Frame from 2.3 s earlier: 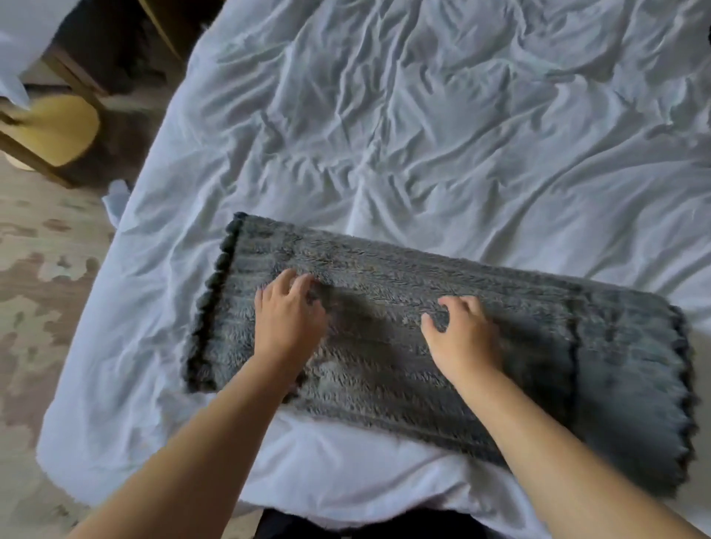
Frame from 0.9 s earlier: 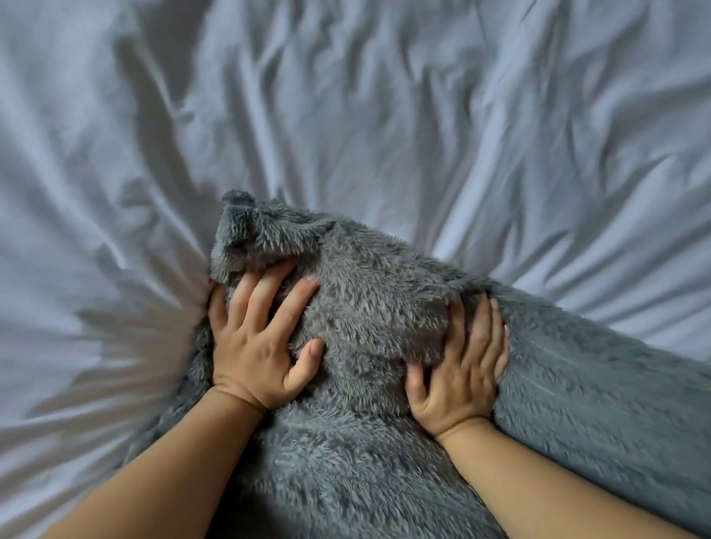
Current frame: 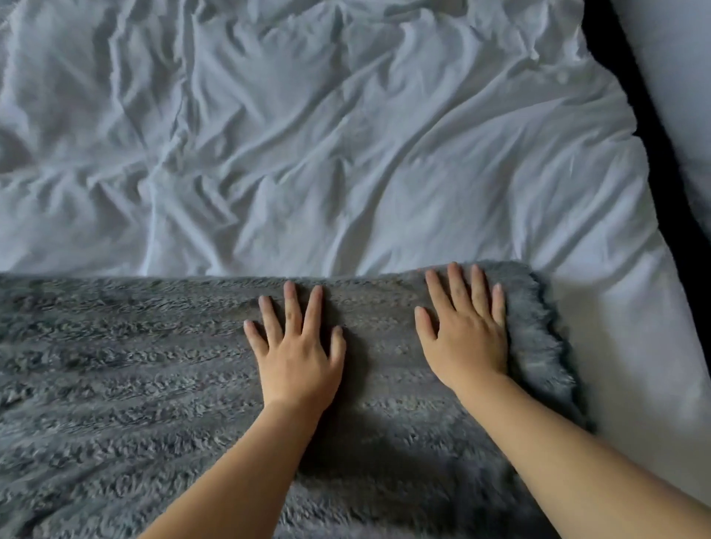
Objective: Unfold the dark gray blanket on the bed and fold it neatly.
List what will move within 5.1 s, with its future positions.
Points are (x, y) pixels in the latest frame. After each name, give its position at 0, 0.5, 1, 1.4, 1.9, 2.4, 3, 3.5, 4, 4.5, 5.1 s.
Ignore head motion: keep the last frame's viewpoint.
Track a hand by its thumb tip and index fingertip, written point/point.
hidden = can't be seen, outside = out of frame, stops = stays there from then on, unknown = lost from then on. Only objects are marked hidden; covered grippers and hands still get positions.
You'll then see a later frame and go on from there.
dark gray ribbed fleece blanket: (256, 400) (321, 368) (300, 385) (260, 418) (358, 367) (277, 410) (155, 436) (152, 408) (185, 419) (245, 425) (260, 445)
left hand: (334, 326)/(311, 282) (341, 321)/(323, 290) (339, 317)/(321, 283) (394, 422)/(361, 369) (390, 408)/(359, 364) (361, 409)/(335, 366) outside outside outside (283, 483)/(243, 433) (373, 479)/(356, 424)
right hand: (421, 306)/(432, 268) (442, 298)/(455, 268) (450, 298)/(460, 267) (410, 417)/(418, 362) (455, 395)/(462, 354) (437, 399)/(438, 357) outside (70, 387)/(47, 341) (52, 395)/(33, 351) (432, 406)/(426, 358) (524, 423)/(502, 416)

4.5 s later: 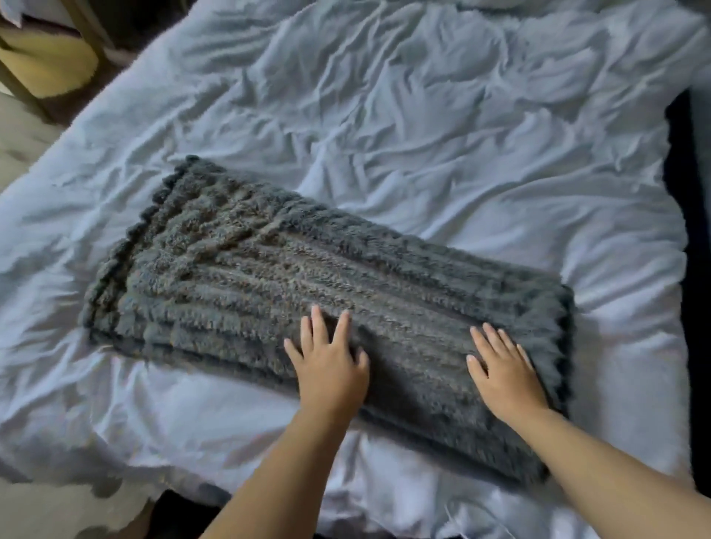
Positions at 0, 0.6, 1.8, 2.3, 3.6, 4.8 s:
dark gray ribbed fleece blanket: (339, 306) (350, 316) (317, 295) (298, 276) (270, 273) (206, 244)
left hand: (358, 344)/(343, 304) (416, 369)/(413, 336) (420, 298)/(394, 274) (362, 287)/(347, 283) (356, 265)/(313, 239) (194, 232)/(202, 232)
right hand: (467, 352)/(471, 323) (533, 380)/(514, 384) (491, 355)/(486, 364) (395, 295)/(378, 265) (338, 225)/(346, 204) (169, 219)/(247, 173)

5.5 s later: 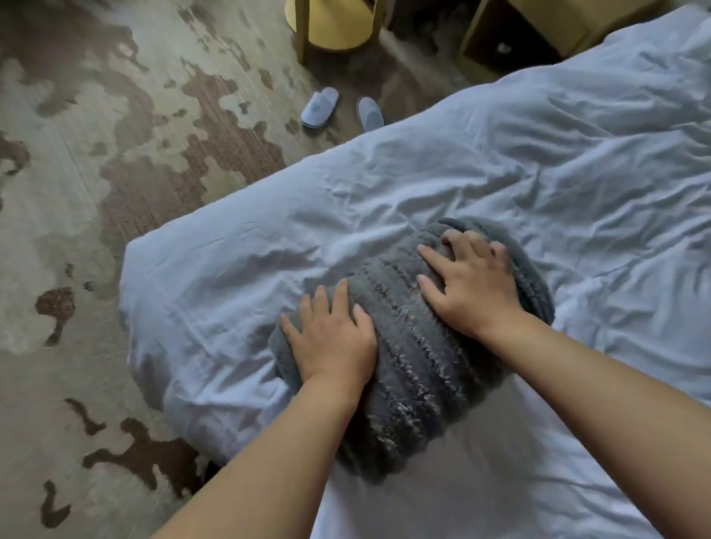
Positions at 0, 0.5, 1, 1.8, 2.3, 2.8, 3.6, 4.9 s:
dark gray ribbed fleece blanket: (411, 339) (402, 325) (395, 321) (396, 325) (391, 321) (389, 317) (413, 342) (408, 335)
left hand: (355, 305)/(339, 276) (345, 290)/(334, 275) (344, 291)/(332, 279) (342, 285)/(330, 272) (337, 279)/(326, 269) (340, 277)/(327, 269) (480, 252)/(485, 231) (472, 258)/(474, 244)
right hand: (424, 273)/(423, 244) (416, 257)/(411, 240) (409, 263)/(409, 242) (404, 258)/(404, 235) (398, 252)/(396, 231) (397, 247)/(397, 228) (529, 309)/(543, 318) (514, 317)/(518, 330)

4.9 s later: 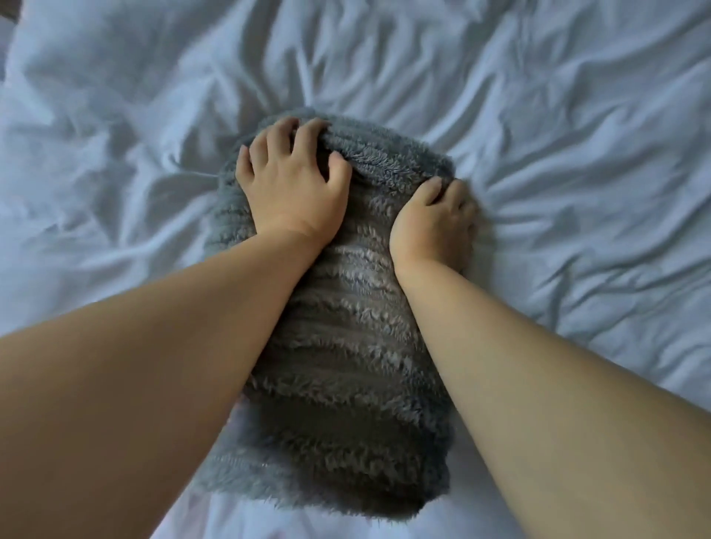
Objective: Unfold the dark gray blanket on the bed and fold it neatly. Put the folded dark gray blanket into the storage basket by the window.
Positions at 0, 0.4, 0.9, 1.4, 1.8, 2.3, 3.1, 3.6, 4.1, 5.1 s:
dark gray ribbed fleece blanket: (344, 311) (310, 344) (303, 349) (321, 297) (321, 302) (351, 345) (338, 331) hidden hidden hidden
left hand: (332, 150)/(320, 120) (297, 359)/(244, 292) (315, 420)/(254, 367) (333, 333)/(295, 303) (322, 345)/(276, 309) (267, 334)/(123, 332) (263, 312)/(261, 318) unknown
right hand: (445, 178)/(459, 181) (338, 182)/(341, 101) (292, 212)/(246, 143) (332, 185)/(325, 137) (319, 183)/(298, 123) (438, 290)/(478, 254) (420, 304)/(400, 305) unknown

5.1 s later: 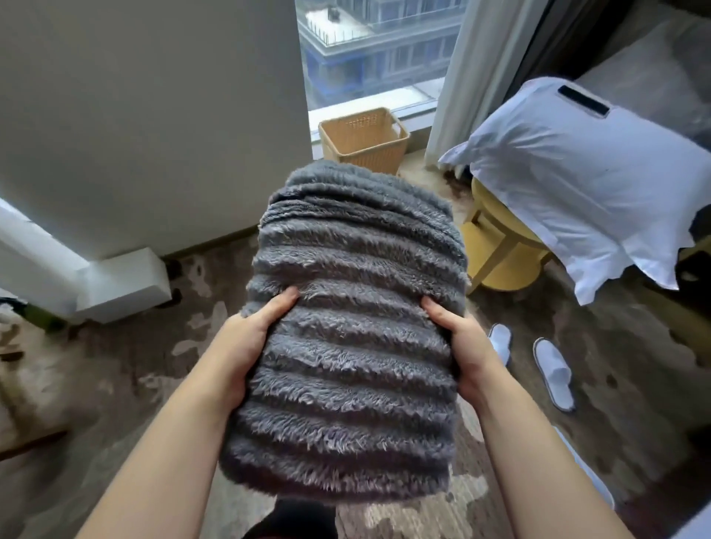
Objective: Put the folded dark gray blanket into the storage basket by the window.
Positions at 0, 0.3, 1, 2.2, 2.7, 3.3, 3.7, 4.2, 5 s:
dark gray ribbed fleece blanket: (353, 339) (363, 202) (375, 41) (372, 35) (375, 91) (366, 136) (362, 151) (362, 148) (360, 163)
left hand: (303, 292)/(305, 300) (329, 149)/(334, 178) (351, 9)/(351, 41) (354, 22)/(354, 51) (370, 102)/(378, 120) (360, 130)/(364, 147) (362, 147)/(362, 162) (362, 153)/(361, 163) (351, 164)/(342, 172)
right hand: (418, 305)/(415, 291) (417, 164)/(430, 178) (404, 14)/(402, 31) (362, 17)/(361, 37) (358, 69)/(357, 87) (353, 136)/(357, 136) (349, 145)/(350, 151) (349, 142)/(341, 142) (357, 162)/(344, 163)

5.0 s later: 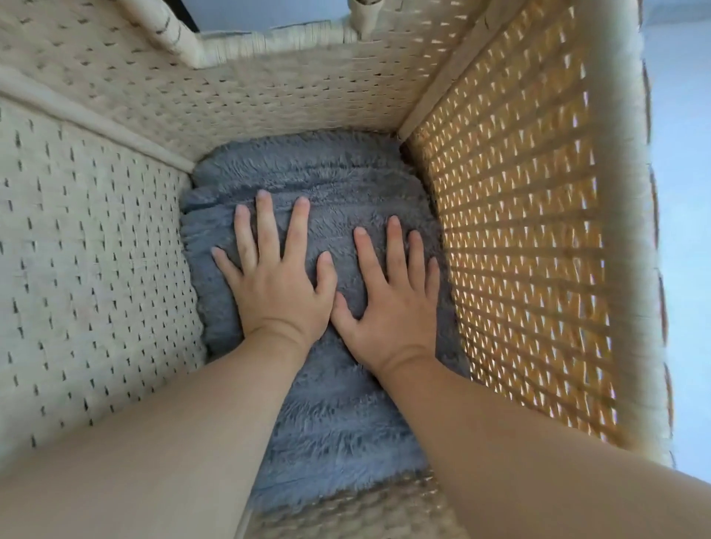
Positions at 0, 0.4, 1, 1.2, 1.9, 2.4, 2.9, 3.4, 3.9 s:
dark gray ribbed fleece blanket: (328, 306) (324, 299) (325, 286) (324, 296) (314, 315) (328, 290) (315, 303) (340, 309) (332, 294)
left hand: (323, 254)/(298, 198) (321, 248)/(302, 204) (320, 243)/(302, 199) (323, 239)/(303, 190) (391, 417)/(259, 310) (385, 363)/(277, 290) (365, 401)/(274, 299) (273, 180)/(293, 233) (292, 196)/(301, 236)
right hand: (335, 289)/(361, 227) (338, 281)/(361, 228) (337, 273)/(360, 222) (340, 274)/(362, 220) (291, 251)/(326, 145) (308, 238)/(320, 159) (354, 274)/(386, 229) (425, 325)/(381, 380) (396, 309)/(384, 353)

